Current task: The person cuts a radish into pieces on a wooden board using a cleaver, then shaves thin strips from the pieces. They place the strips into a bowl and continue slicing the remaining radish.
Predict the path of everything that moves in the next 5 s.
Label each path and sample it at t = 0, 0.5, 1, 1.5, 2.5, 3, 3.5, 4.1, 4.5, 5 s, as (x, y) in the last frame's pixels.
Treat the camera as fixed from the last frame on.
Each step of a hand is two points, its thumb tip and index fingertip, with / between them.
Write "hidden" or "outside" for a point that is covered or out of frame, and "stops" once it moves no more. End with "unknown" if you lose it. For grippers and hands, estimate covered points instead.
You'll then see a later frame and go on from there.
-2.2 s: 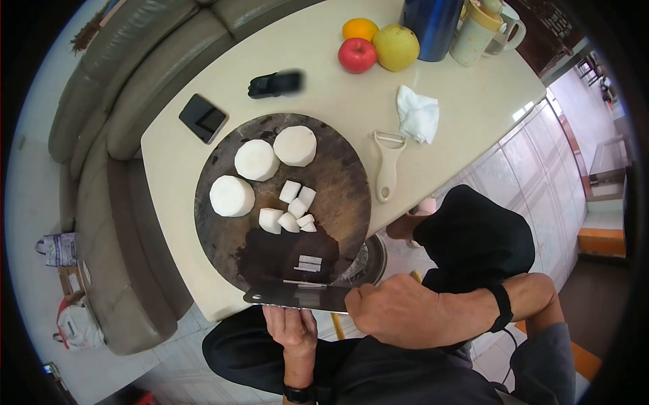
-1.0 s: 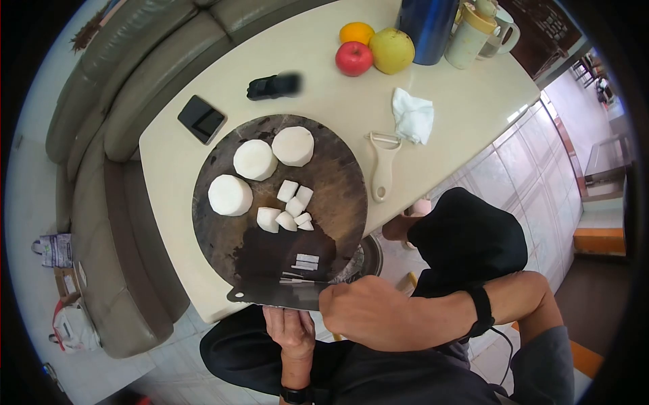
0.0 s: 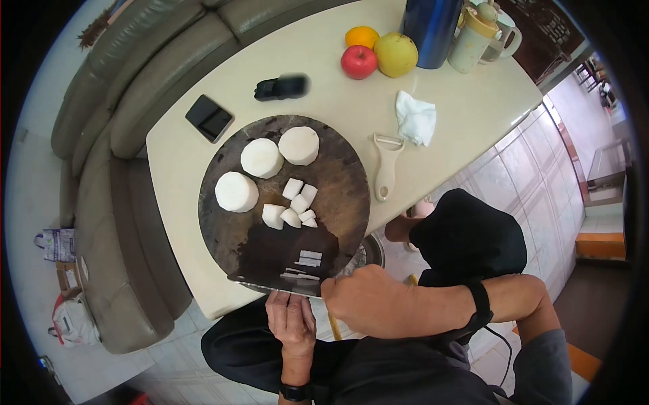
steel cleaver with black handle: (282, 281) (289, 289) (285, 285) (289, 286) (280, 272) (293, 235) (309, 224) (311, 225) (312, 275) (326, 286)
bunch of thin white radish strips: (295, 275) (298, 279) (295, 279) (299, 280) (286, 278) (278, 277) (280, 260) (282, 264) (280, 276) (277, 259)
left hand: (300, 296)/(297, 291) (298, 295)/(297, 292) (299, 294)/(298, 291) (299, 295)/(297, 291) (261, 290)/(265, 273) (263, 289)/(265, 280) (261, 273)/(256, 264) (284, 286)/(281, 276) (296, 293)/(292, 287) (294, 298)/(293, 289)
right hand: (347, 309)/(342, 295) (356, 307)/(353, 295) (348, 304)/(344, 292) (357, 300)/(355, 293) (327, 295)/(350, 303) (340, 270)/(355, 284) (353, 262)/(366, 275) (354, 265)/(369, 277) (369, 298)/(379, 289) (381, 301)/(394, 292)

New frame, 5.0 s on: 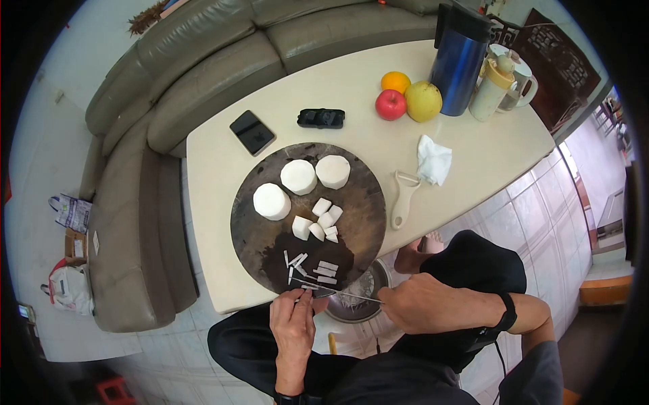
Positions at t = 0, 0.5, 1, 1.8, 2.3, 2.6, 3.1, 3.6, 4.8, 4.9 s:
steel cleaver with black handle: (339, 291) (335, 294) (339, 299) (363, 274) (355, 282) (351, 284) (351, 284) (347, 287) (330, 295) (331, 295)
bunch of thin white radish strips: (299, 266) (299, 266) (299, 266) (299, 266) (299, 266) (299, 266) (295, 266) (300, 277) (302, 281) (302, 281)
small stack of flat radish slices: (327, 271) (327, 271) (327, 271) (330, 256) stops
left hand: (307, 302)/(308, 292) (306, 304)/(306, 295) (306, 304)/(306, 296) (301, 299)/(300, 292) (309, 297)/(307, 285) (306, 305)/(304, 291) (287, 284)/(285, 275) (291, 284)/(292, 279) (309, 298)/(305, 290) (309, 298)/(305, 290)
right hand: (384, 309)/(397, 303) (399, 316)/(392, 304) (401, 319)/(396, 308) (425, 304)/(424, 292) (411, 303)/(419, 299) (420, 311)/(416, 299) (415, 310)/(411, 298) (410, 313)/(404, 299) (393, 326)/(388, 310) (393, 328)/(388, 311)

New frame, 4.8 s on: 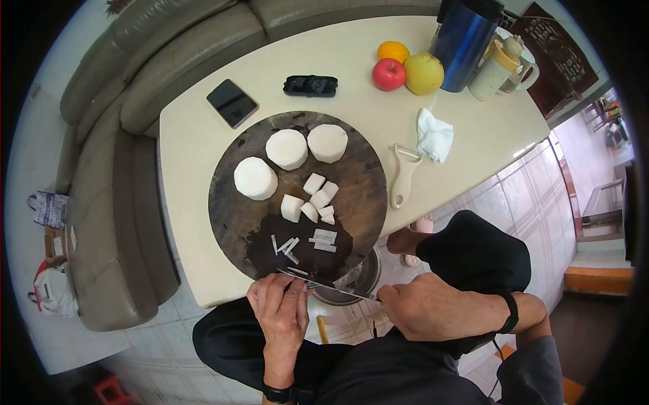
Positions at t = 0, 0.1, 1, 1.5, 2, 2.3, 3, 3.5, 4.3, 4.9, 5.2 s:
steel cleaver with black handle: (330, 287) (330, 286) (347, 268) (346, 269) (345, 270) (345, 272) (337, 279) (335, 283) (336, 279) (346, 269) (347, 269)
bunch of thin white radish strips: (295, 270) (295, 271) (297, 267) (294, 259) (292, 259) (300, 264) (300, 271) (299, 270) (303, 270) (305, 276) (306, 281)
left hand: (304, 289)/(300, 281) (304, 290)/(299, 281) (307, 293)/(297, 272) (296, 282)/(290, 266) (288, 266)/(280, 253) (301, 276)/(289, 261) (299, 281)/(295, 268) (297, 282)/(292, 270) (301, 284)/(297, 271) (299, 276)/(301, 264) (299, 286)/(302, 275)
right hand: (401, 318)/(395, 301) (401, 320)/(395, 303) (412, 304)/(411, 289) (415, 306)/(411, 291) (411, 303)/(412, 291) (415, 307)/(408, 289) (404, 317)/(400, 299) (401, 322)/(397, 304) (400, 317)/(398, 302) (410, 310)/(406, 294) unknown

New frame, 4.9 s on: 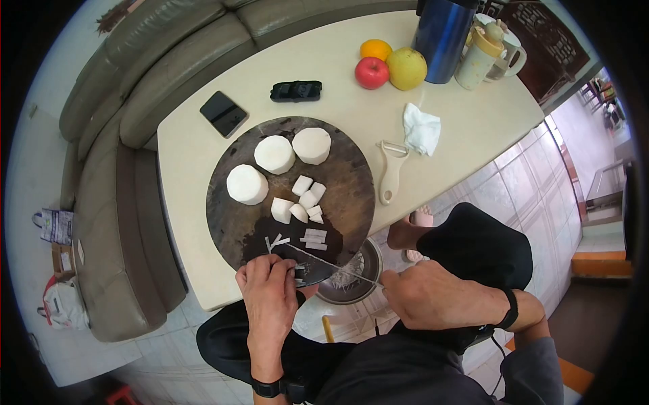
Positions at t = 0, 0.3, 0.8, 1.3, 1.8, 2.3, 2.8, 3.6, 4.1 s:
left hand: (291, 275)/(292, 263) (292, 284)/(294, 274) (271, 260)/(266, 246) (257, 259)/(256, 253) (253, 261)/(252, 259) (254, 251)/(255, 248) (283, 283)/(287, 272) (283, 263)/(285, 256) (292, 278)/(290, 265)

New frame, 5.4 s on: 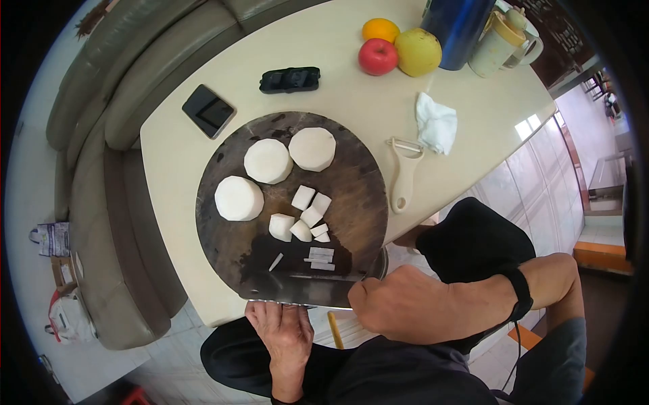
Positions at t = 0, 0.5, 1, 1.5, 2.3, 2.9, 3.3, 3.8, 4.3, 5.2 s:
steel cleaver with black handle: (301, 292) (286, 290) (307, 276) (320, 282) (314, 301) (313, 295) (294, 297) (308, 302) (323, 283) (346, 331)
bunch of thin white radish strips: hidden hidden (300, 299) (300, 300) hidden hidden hidden (296, 309) (301, 305) (306, 319)
left hand: (298, 306)/(293, 293) (298, 305)/(293, 292) (283, 291)/(278, 283) (283, 289)/(285, 283) (296, 308)/(293, 293) (298, 308)/(292, 295) (300, 307)/(291, 294) (262, 321)/(259, 304) (283, 328)/(284, 311) (289, 319)/(291, 310)
right hand: (379, 312)/(377, 300) (364, 315)/(356, 302) (394, 309)/(385, 293) (403, 311)/(398, 298) (395, 311)/(390, 299) (395, 305)/(387, 291) (369, 310)/(360, 297) (372, 324)/(379, 320) (386, 308)/(390, 301) (398, 344)/(405, 333)

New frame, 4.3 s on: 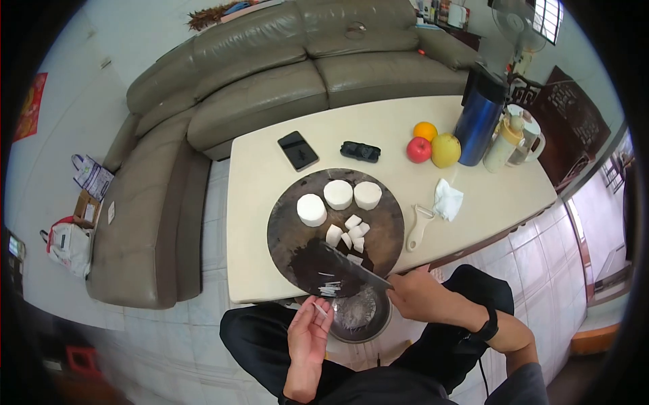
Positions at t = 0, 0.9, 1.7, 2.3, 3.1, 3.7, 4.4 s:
steel cleaver with black handle: (355, 267) (358, 312) (378, 293) (381, 291) (399, 268) (396, 269) (392, 268)
bunch of thin white radish strips: (330, 290) (324, 310) (344, 311) hidden hidden hidden hidden
left hand: (308, 306)/(312, 296) (313, 304)/(317, 298) (347, 316)/(346, 310) (351, 312)/(352, 306) (369, 306)/(367, 302) (350, 276)/(347, 267) (357, 271)/(357, 259)
right hand: (392, 295)/(395, 292) (394, 330)/(401, 326) (409, 317)/(417, 316) (415, 316)/(423, 313) (428, 306)/(433, 300) (426, 302)/(433, 299) (421, 301)/(428, 297)

